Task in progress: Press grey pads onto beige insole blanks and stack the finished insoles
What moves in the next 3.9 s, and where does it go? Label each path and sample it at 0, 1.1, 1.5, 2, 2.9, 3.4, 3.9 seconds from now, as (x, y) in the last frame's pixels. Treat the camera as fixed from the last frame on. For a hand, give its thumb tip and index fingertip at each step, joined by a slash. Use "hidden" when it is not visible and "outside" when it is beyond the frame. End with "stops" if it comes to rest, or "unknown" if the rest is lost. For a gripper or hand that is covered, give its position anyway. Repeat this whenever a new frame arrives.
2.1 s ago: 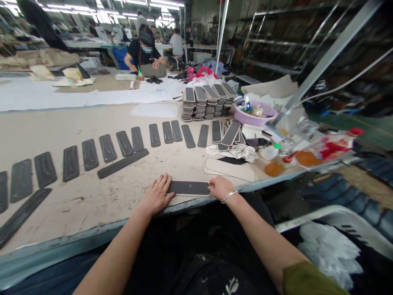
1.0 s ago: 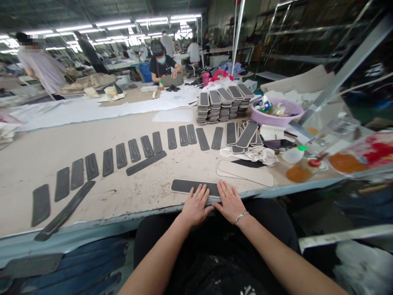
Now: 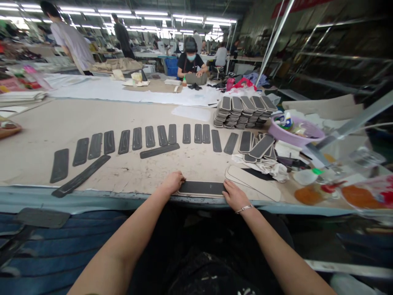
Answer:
grey-padded beige insole: (201, 188) (197, 189) (255, 144) (269, 144) stops
beige insole blank: (253, 182) (253, 182) (253, 182) (247, 178) (208, 188) (206, 190) (204, 192)
left hand: (183, 182)/(185, 183) (182, 177)/(182, 176) (183, 176)/(182, 177) (184, 177)/(182, 177) (151, 165)/(152, 164) (139, 160)/(141, 161) (144, 160)/(144, 160)
right hand: (225, 192)/(222, 183) (219, 193)/(221, 188) (271, 149)/(267, 152) (255, 184)/(257, 173) (210, 183)/(206, 176) unknown

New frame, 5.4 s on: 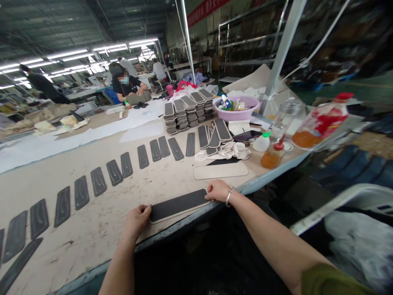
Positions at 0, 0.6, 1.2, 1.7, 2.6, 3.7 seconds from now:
grey pad: (179, 205) (183, 204) (181, 205) (182, 205) (183, 203) (186, 202)
left hand: (150, 207)/(150, 212) (150, 212)/(148, 212) (151, 211)/(148, 212) (151, 211)/(148, 213) (150, 212)/(149, 213) (156, 215)/(153, 210)
right hand: (206, 199)/(209, 196) (206, 199)/(208, 198) (206, 200)/(207, 196) (207, 198)/(207, 198) (144, 244)/(148, 212) (197, 209)/(199, 188)

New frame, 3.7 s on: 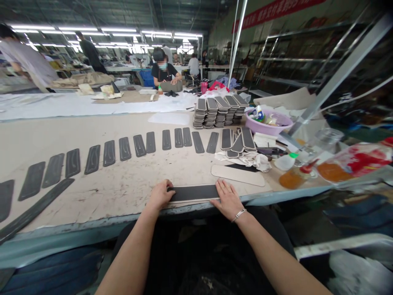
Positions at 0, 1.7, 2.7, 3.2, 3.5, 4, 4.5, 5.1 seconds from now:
beige insole blank: (194, 200) (240, 133) stops
grey pad: (194, 193) (240, 133) stops
beige insole blank: (237, 175) (237, 175) (208, 183) (203, 179) (202, 179) (201, 184) stops
grey pad: (212, 143) (212, 143) (212, 143) (212, 143) (213, 142) (213, 152) (197, 164) (200, 182)
left hand: (173, 191)/(172, 187) (183, 180)/(182, 181) (184, 186)/(187, 183) (182, 192)/(186, 188) (180, 186)/(184, 183) (175, 172)/(175, 171) (166, 172)/(166, 174) (177, 187)/(175, 190)

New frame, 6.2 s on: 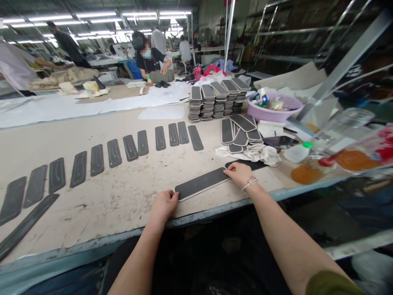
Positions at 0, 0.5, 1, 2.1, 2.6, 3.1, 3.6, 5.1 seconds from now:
beige insole blank: (203, 189) (203, 189) (203, 189) (202, 190) (201, 189) (200, 189) (201, 190) (191, 190)
grey pad: (201, 183) (200, 183) (201, 183) (201, 183) (200, 184) (199, 184) (200, 184) (191, 188)
left hand: (177, 193)/(176, 201) (179, 193)/(175, 201) (179, 193)/(175, 202) (180, 195)/(176, 203) (179, 194)/(175, 202) (179, 195)/(176, 201) (179, 194)/(175, 202) (209, 205)/(207, 186)
right hand: (225, 171)/(228, 172) (225, 171)/(228, 172) (226, 171)/(228, 172) (225, 170)/(228, 171) (225, 172)/(227, 172) (198, 195)/(198, 175) (212, 181)/(216, 166) (207, 184)/(209, 171)

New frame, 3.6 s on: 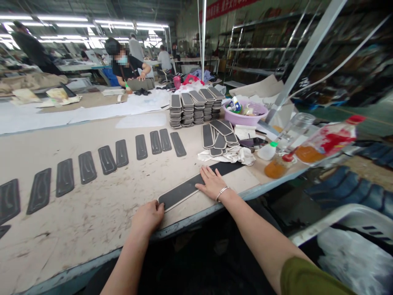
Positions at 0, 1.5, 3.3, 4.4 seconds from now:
beige insole blank: (185, 196) (176, 197) (216, 127) (210, 127)
grey pad: (184, 190) (176, 196) (216, 126) (210, 126)
black-backed beige insole blank: (225, 168) (225, 168) (225, 168) (236, 169)
left hand: (164, 204)/(159, 212) (194, 210)/(191, 191) (164, 197)/(163, 188) (163, 201)/(166, 196)
right hand: (195, 186)/(199, 170) (192, 189)/(192, 176) (231, 136)/(234, 136) (218, 172)/(212, 168)

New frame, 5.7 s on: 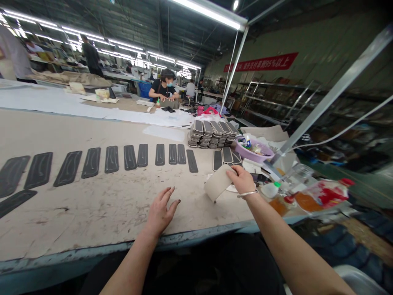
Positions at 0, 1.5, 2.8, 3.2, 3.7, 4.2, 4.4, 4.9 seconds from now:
black-backed beige insole blank: (220, 182) (194, 202) (187, 209) stops
grey pad: (192, 161) (192, 161) (196, 197) (200, 199) (202, 200) (190, 196) (189, 201) (187, 202)
left hand: (177, 201)/(175, 189) (180, 208)/(178, 206) (169, 192)/(168, 191) (173, 196)/(172, 196) (179, 198)/(177, 202) (169, 197)/(164, 196) (169, 199)/(165, 200) (168, 201)/(162, 199)
right hand: (227, 172)/(227, 170) (199, 178)/(197, 177) (217, 199)/(219, 196) (230, 201)/(231, 198) (231, 199)/(232, 195) (219, 194)/(220, 193) (217, 197)/(218, 196) (214, 198)/(217, 199)

